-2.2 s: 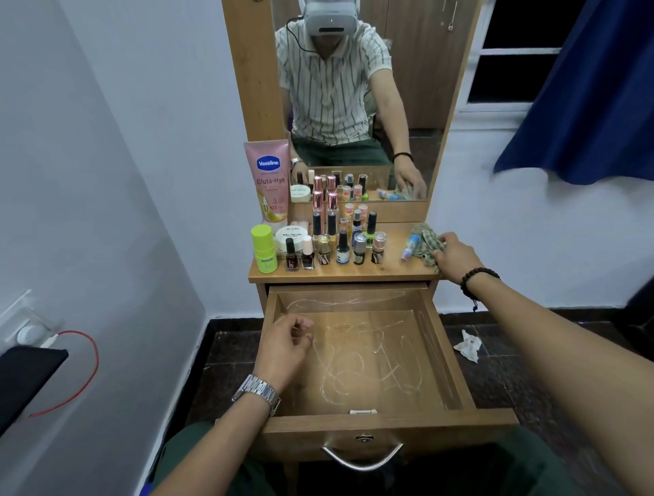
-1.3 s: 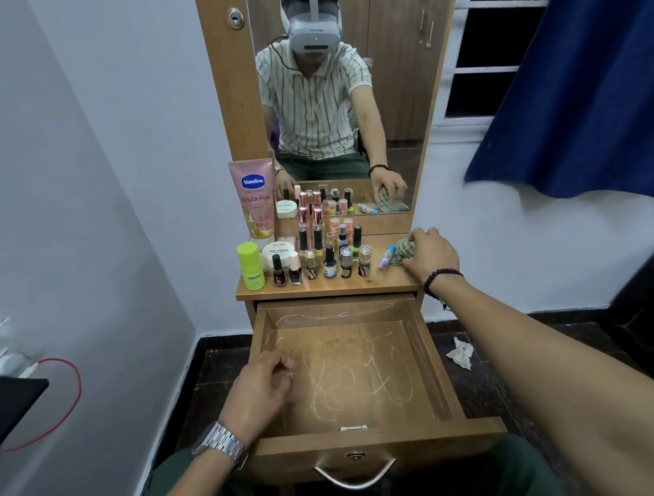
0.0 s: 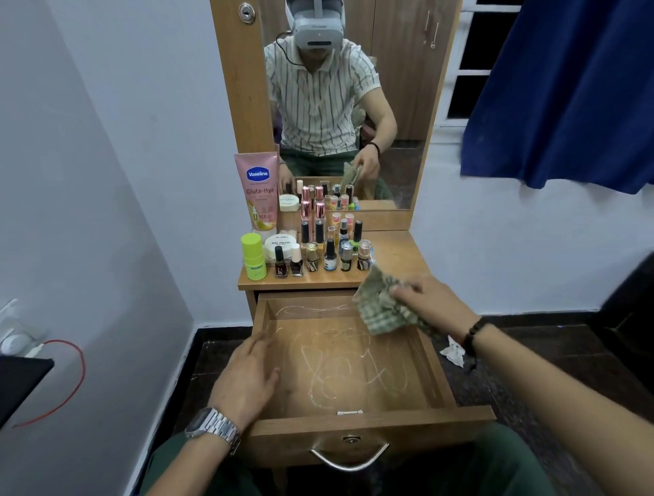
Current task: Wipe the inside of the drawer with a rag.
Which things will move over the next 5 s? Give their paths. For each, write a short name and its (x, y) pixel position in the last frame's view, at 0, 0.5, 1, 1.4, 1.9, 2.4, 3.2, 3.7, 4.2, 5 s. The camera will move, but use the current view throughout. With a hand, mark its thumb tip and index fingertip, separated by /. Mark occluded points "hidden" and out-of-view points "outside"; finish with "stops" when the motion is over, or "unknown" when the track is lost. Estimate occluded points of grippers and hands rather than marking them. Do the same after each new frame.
green checked rag: (382, 304) (352, 338) (340, 350) (324, 385) (330, 369) (285, 355) (304, 406) (289, 404) (357, 371) (315, 358)
left hand: (281, 361)/(275, 328) (285, 363)/(280, 332) (284, 363)/(278, 334) (278, 367)/(276, 328) (275, 366)/(270, 323) (271, 364)/(268, 325) (269, 368)/(267, 326) stops
right hand: (392, 286)/(398, 304) (359, 357)/(356, 331) (352, 368)/(348, 341) (341, 396)/(335, 380) (344, 375)/(337, 355) (292, 353)/(284, 332) (315, 411)/(295, 396) (298, 397)/(289, 385) (369, 359)/(366, 353) (334, 349)/(326, 341)

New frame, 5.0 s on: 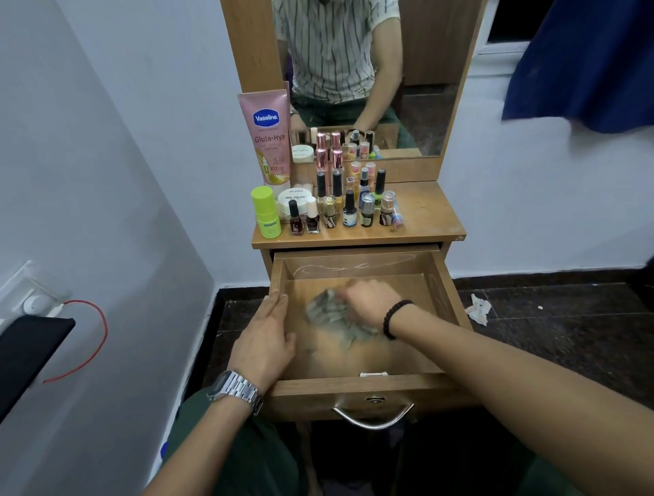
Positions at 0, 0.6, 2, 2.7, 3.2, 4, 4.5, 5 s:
green checked rag: (333, 315) (362, 304) (338, 291) (384, 289) (342, 284) (344, 287) (395, 276) (398, 265)
right hand: (352, 306)/(345, 298) (379, 295)/(372, 285) (358, 274)/(354, 275) (363, 298)/(395, 278) (345, 307)/(342, 284) (355, 307)/(353, 279) (392, 282)/(402, 274) (389, 268)/(408, 262)

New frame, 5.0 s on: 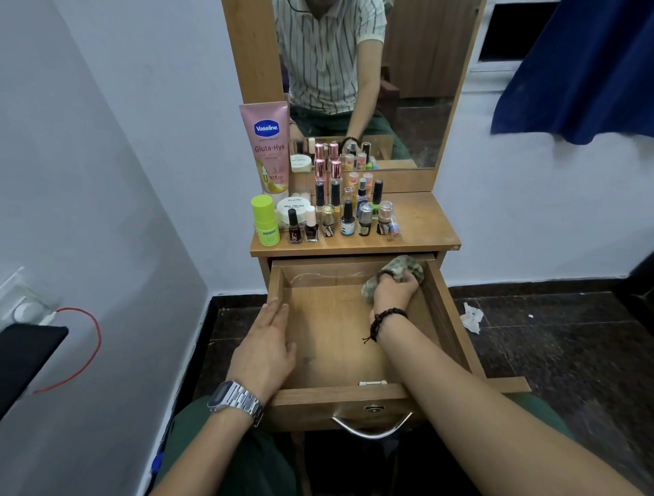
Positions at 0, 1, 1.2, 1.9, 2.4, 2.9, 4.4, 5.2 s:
green checked rag: (392, 274) (383, 269) (356, 275) (338, 285) (328, 299) (368, 291) (344, 288) (324, 292)
right hand: (385, 276)/(402, 271) (372, 275)/(388, 258) (347, 283)/(360, 264) (334, 305)/(335, 282) (338, 315)/(324, 302) (377, 304)/(363, 283) (362, 308)/(339, 284) (341, 299)/(332, 276)

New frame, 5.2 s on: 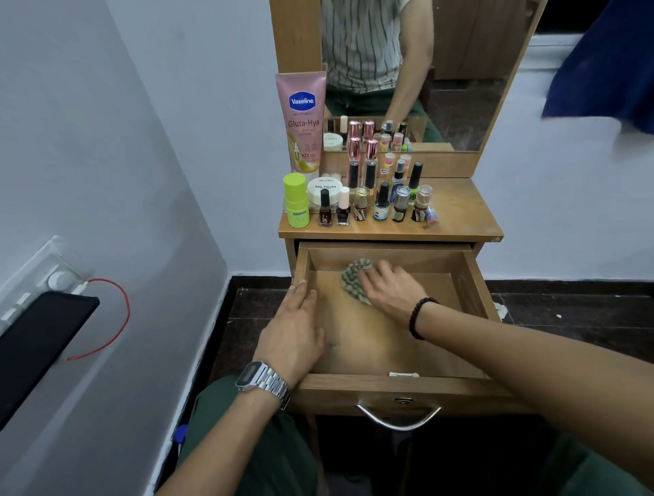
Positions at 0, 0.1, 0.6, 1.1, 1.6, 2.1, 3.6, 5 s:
green checked rag: (356, 279) (379, 279) (388, 295) (390, 281) (355, 269) (391, 268) (327, 273) (355, 273)
left hand: (319, 320)/(315, 280) (319, 318)/(315, 278) (324, 322)/(321, 282) (324, 320)/(321, 279) (328, 325)/(317, 281) (324, 328)/(315, 285) (329, 327)/(318, 283) (329, 330)/(317, 287)
right hand: (373, 287)/(364, 263) (392, 283)/(386, 262) (403, 273)/(409, 259) (390, 272)/(392, 282) (351, 256)/(361, 261) (391, 260)/(391, 268) (322, 271)/(328, 271) (359, 276)/(369, 275)

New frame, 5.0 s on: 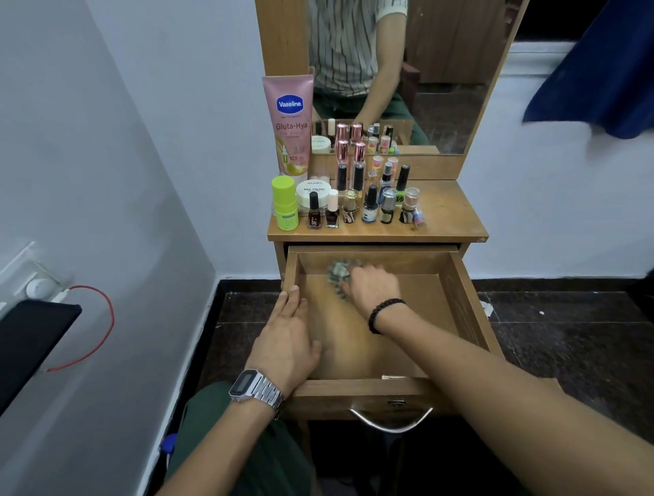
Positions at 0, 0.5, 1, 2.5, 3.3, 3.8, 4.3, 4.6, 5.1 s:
green checked rag: (341, 275) (352, 281) (306, 285) (316, 343) (311, 310) (313, 360) (311, 364) (305, 316) (305, 357)
left hand: (316, 332)/(304, 289) (318, 331)/(306, 288) (313, 331)/(305, 290) (305, 312)/(311, 276) (309, 299)/(318, 292) (313, 371)/(313, 358) (317, 370)/(301, 367) (315, 314)/(310, 311) (319, 355)/(297, 346)
right hand: (345, 277)/(355, 276) (359, 300)/(352, 273) (310, 294)/(313, 278) (309, 343)/(305, 338) (365, 328)/(374, 282) (366, 332)/(375, 286) stops

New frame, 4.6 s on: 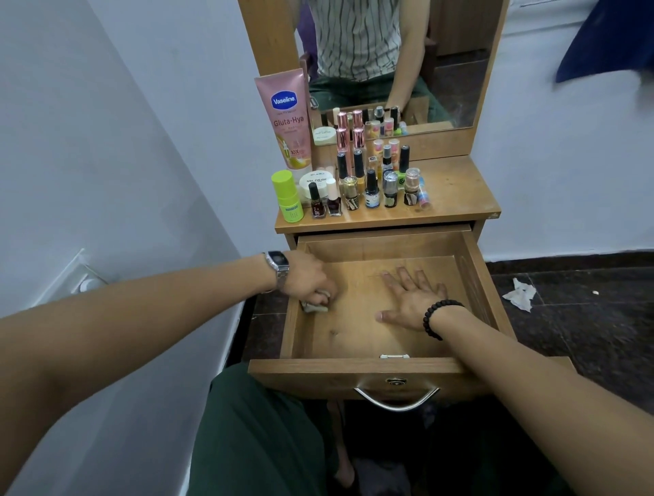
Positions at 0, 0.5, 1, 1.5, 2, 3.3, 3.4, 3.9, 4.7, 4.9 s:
green checked rag: (317, 302) (316, 340) (319, 264) (307, 326) (314, 258) (415, 261) (429, 269) (465, 293) (463, 283) (472, 307)
left hand: (326, 299)/(322, 297) (328, 338)/(309, 330) (323, 267)/(325, 261) (308, 337)/(317, 322) (314, 264)/(321, 252) (324, 311)/(319, 299) (323, 309)/(319, 297) (321, 310)/(326, 297) (318, 314)/(325, 301) (313, 316)/(323, 303)
right hand: (376, 315)/(386, 271) (380, 316)/(388, 273) (377, 312)/(387, 270) (378, 316)/(388, 273) (378, 312)/(388, 271) (421, 248)/(409, 243) (422, 250)/(413, 250) (490, 294)/(467, 301) (483, 304)/(460, 311) (502, 324)/(478, 340)

